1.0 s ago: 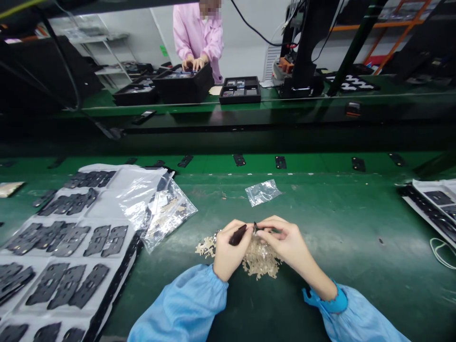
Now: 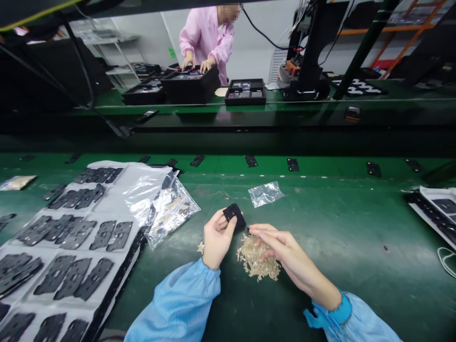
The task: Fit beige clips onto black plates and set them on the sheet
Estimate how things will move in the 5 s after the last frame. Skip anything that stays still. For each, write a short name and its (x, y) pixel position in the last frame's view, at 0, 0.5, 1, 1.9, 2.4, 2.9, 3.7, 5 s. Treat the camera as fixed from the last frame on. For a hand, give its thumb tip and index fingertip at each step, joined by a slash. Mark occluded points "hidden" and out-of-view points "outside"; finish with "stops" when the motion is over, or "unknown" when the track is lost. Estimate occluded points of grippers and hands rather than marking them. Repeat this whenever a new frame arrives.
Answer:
black plastic plate: (235, 218) (239, 220) (239, 220) (239, 221) (242, 225) (244, 227) (250, 231) (247, 256)
left hand: (239, 217)/(236, 209) (244, 221)/(241, 212) (244, 221)/(241, 212) (244, 221)/(241, 212) (246, 223)/(245, 214) (248, 224)/(248, 216) (251, 231)/(251, 223) (254, 236)/(259, 237)
right hand: (261, 233)/(253, 242) (260, 231)/(253, 247) (260, 231)/(252, 245) (262, 228)/(253, 230) (262, 229)/(255, 231) (256, 232)/(256, 236) (259, 231)/(257, 229) (251, 246)/(249, 251)

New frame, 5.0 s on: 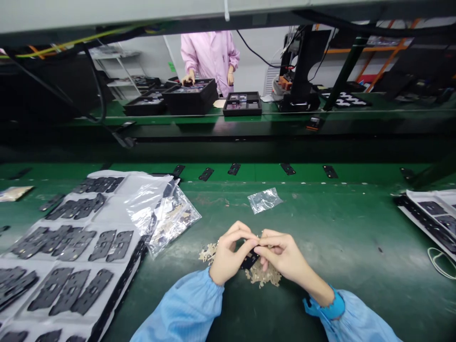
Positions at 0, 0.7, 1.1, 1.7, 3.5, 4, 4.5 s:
black plastic plate: (250, 256) (268, 165) (303, 181) stops
black plastic plate: (288, 168) (288, 168) (292, 165) (264, 194) (299, 210) (295, 208) (291, 206)
black plastic plate: hidden hidden hidden hidden (66, 276) (67, 254) (86, 203)
left hand: (254, 240)/(260, 242) (233, 221)/(235, 215) (233, 221)/(237, 219) (233, 220)/(237, 217) (78, 274)/(80, 271) (54, 260)/(57, 256) (117, 200)/(108, 193)
right hand: (253, 250)/(250, 255) (272, 176)/(267, 175) (292, 170)/(296, 167) (273, 190)/(270, 186) (303, 205)/(298, 197) unknown

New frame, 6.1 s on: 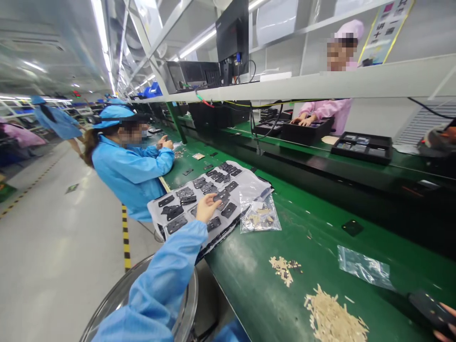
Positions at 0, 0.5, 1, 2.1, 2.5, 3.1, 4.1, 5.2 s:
black plastic plate: hidden hidden hidden (323, 306) (290, 261) (283, 257) (345, 297) (329, 288)
black plastic plate: (220, 197) (233, 187) stops
left hand: (224, 200)/(221, 196) (240, 189)/(238, 186) (269, 217)/(273, 211) (340, 312)/(340, 321) (295, 266)/(295, 265) (292, 259)/(291, 263) (354, 298)/(362, 301) (355, 304)/(347, 306)

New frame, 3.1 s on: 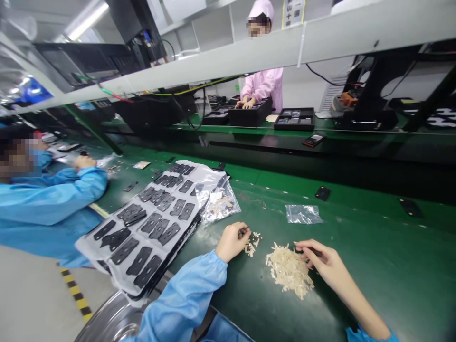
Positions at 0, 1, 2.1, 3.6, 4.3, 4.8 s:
black plastic plate: (242, 233) (285, 243) (276, 241) (275, 243) (275, 243) (271, 235)
left hand: (249, 231)/(250, 234) (290, 240)/(297, 240) (292, 244)/(289, 248) (286, 244)/(285, 251) (285, 245)/(284, 250) (281, 239)/(282, 241)
right hand: (302, 248)/(296, 247) (301, 239)/(300, 236) (294, 240)/(294, 239) (293, 246)/(287, 248) (293, 247)/(288, 250) (300, 249)/(293, 250)

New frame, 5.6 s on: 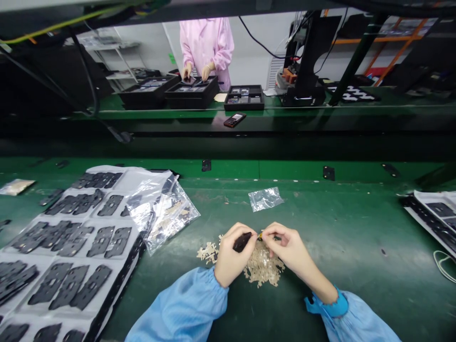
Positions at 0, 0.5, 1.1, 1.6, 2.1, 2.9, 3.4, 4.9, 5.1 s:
black plastic plate: (242, 241) (245, 245) (250, 247) (248, 250) (240, 236) (239, 227) (243, 224) (248, 230) (248, 230)
left hand: (256, 237)/(257, 239) (255, 243)/(258, 248) (257, 246)/(258, 251) (258, 245)/(265, 242) (256, 235)/(258, 235) (242, 225)/(240, 220) (246, 224)/(244, 216) (251, 229)/(250, 221) (252, 229)/(251, 222)
right hand: (261, 237)/(262, 240) (263, 244)/(259, 251) (273, 227)/(272, 230) (262, 237)/(262, 241) (265, 234)/(262, 233) (264, 232)/(256, 231) (265, 233)/(254, 233) (261, 237)/(259, 238) (260, 238)/(259, 240)

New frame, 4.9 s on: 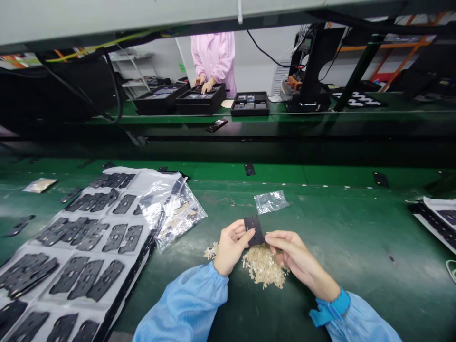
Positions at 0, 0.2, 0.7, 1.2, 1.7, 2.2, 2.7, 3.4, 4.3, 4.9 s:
black plastic plate: (254, 231) (254, 231) (258, 237) (253, 231) (259, 237) (260, 237) (260, 234) (261, 241) (268, 240) (266, 240)
left hand: (257, 230)/(256, 223) (258, 230)/(257, 223) (259, 235)/(259, 229) (257, 232)/(253, 230) (262, 238)/(259, 240) (262, 240)/(259, 243) (258, 235)/(259, 229) (261, 238)/(263, 240) (260, 248)/(272, 242) (258, 240)/(265, 230)
right hand: (266, 238)/(264, 240) (266, 239)/(264, 242) (266, 245)/(264, 245) (272, 232)/(271, 230) (273, 233)/(274, 232) (275, 231)/(274, 235) (269, 236)/(266, 235) (272, 240)/(262, 242) (279, 242)/(267, 243) (281, 242)/(269, 240)

